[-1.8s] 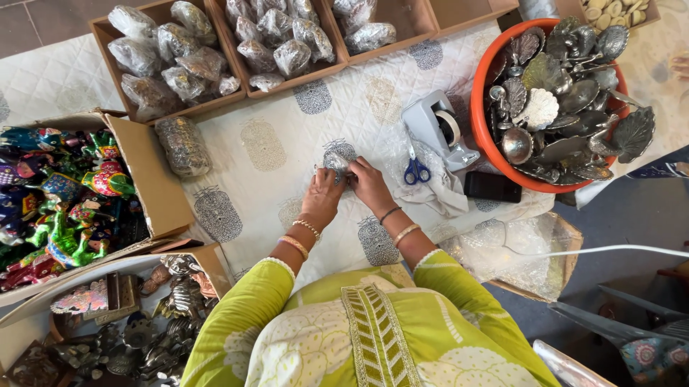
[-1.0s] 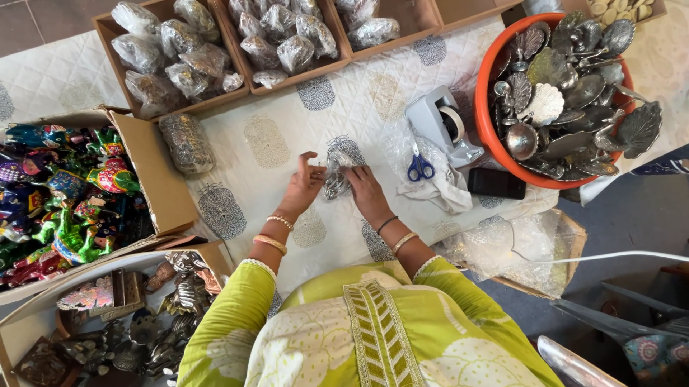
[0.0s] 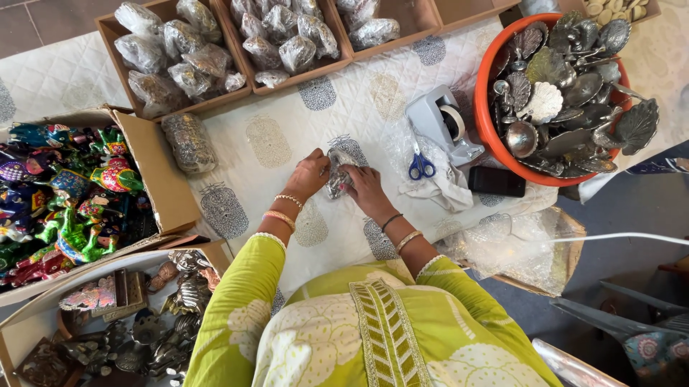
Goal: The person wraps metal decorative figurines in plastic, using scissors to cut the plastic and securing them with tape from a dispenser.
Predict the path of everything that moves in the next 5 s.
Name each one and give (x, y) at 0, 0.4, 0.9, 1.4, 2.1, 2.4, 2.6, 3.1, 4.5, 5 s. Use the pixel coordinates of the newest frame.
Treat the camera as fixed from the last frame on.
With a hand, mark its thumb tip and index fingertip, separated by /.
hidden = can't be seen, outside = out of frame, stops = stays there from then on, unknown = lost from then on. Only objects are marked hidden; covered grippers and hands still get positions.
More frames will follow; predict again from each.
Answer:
left hand: (326, 171)/(328, 166) (330, 192)/(329, 179) (333, 182)/(332, 172) (331, 197)/(334, 186) (322, 190)/(335, 182) (326, 191)/(332, 182) (333, 193)/(334, 183) (335, 188)/(346, 175) (335, 190)/(342, 181) (336, 191)/(343, 181)
right hand: (340, 186)/(341, 169) (346, 186)/(343, 170) (349, 186)/(344, 169) (349, 186)/(343, 172) (348, 182)/(348, 168) (345, 185)/(348, 169) (355, 176)/(364, 160) (356, 171)/(354, 161) (357, 170)/(358, 162) (355, 171)/(354, 157)

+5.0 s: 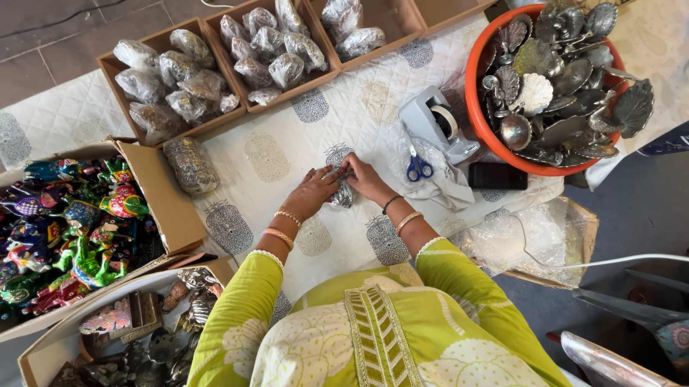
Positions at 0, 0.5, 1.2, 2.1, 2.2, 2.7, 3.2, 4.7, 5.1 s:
right hand: (348, 177)/(346, 164) (349, 176)/(346, 162) (351, 177)/(347, 162) (346, 174)/(345, 164) (344, 172)/(344, 162) (351, 176)/(345, 163) (346, 173)/(346, 158) (488, 146)/(487, 138) (467, 142)/(469, 141)

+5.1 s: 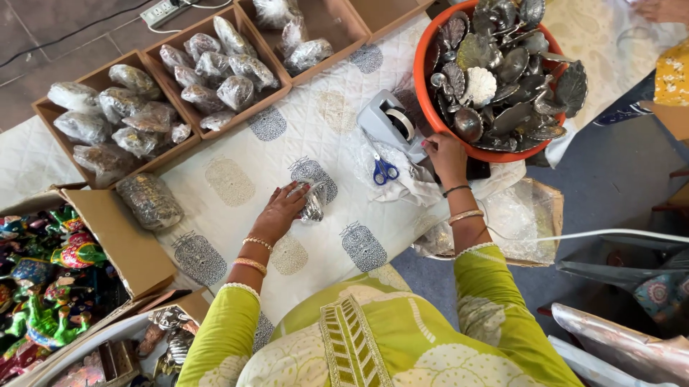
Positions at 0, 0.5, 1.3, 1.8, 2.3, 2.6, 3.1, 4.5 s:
right hand: (425, 143)/(427, 141) (430, 149)/(432, 148) (427, 159)/(426, 161) (427, 160)/(426, 162) (426, 163)/(426, 166) (426, 162)/(425, 164) (428, 163)/(426, 163) (314, 190)/(318, 185)

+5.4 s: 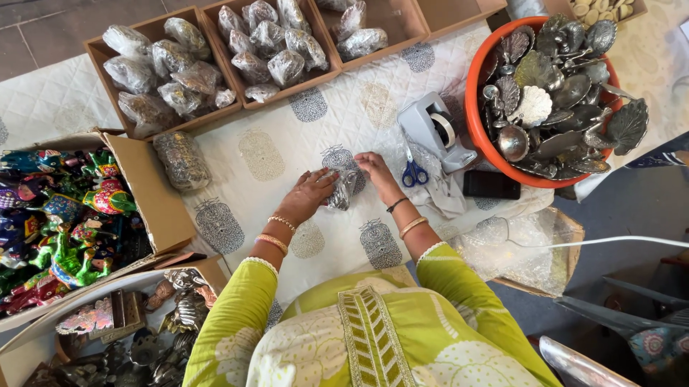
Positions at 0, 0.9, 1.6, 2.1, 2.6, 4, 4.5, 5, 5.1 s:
left hand: (326, 204)/(334, 189) (325, 200)/(335, 189) (327, 201)/(334, 192) (328, 201)/(334, 193) (326, 202)/(336, 190) (328, 207)/(333, 167) (328, 208)/(336, 175) stops
right hand: (358, 166)/(354, 160) (343, 184)/(342, 179) (347, 175)/(349, 165) (346, 171)/(349, 164) (431, 154)/(435, 150) (338, 181)/(339, 176) (352, 174)/(351, 170) (371, 158)/(372, 150) (394, 154)/(396, 146)

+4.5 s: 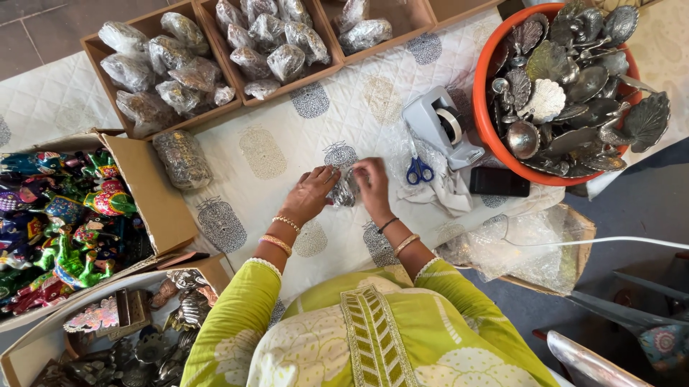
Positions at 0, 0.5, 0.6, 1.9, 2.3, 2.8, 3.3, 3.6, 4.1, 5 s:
right hand: (356, 171)/(355, 167) (374, 155)/(375, 147) (399, 151)/(401, 142) (472, 154)/(476, 153) (479, 161)/(486, 158) (467, 166)/(465, 167) (466, 167)/(465, 169) (467, 167)/(467, 169) (469, 169)/(467, 169) (459, 175)/(459, 178)

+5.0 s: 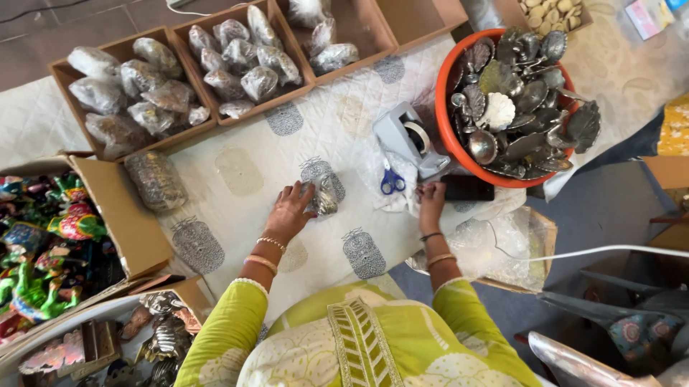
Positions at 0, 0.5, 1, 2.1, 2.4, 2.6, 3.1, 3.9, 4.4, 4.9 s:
metal figurine in clear plastic wrap: (324, 197) (323, 190) (314, 192) (310, 194) (314, 194) (313, 193) (314, 191) (311, 199) (318, 195) (322, 191)
right hand: (428, 180)/(428, 182) (331, 182)/(332, 183) (318, 184)/(318, 183) (316, 183)/(317, 184) (320, 181)/(320, 182) (320, 181)/(321, 182) (319, 184)/(319, 185) (318, 189)/(311, 185) (319, 203)/(315, 189) (324, 212)/(317, 190)

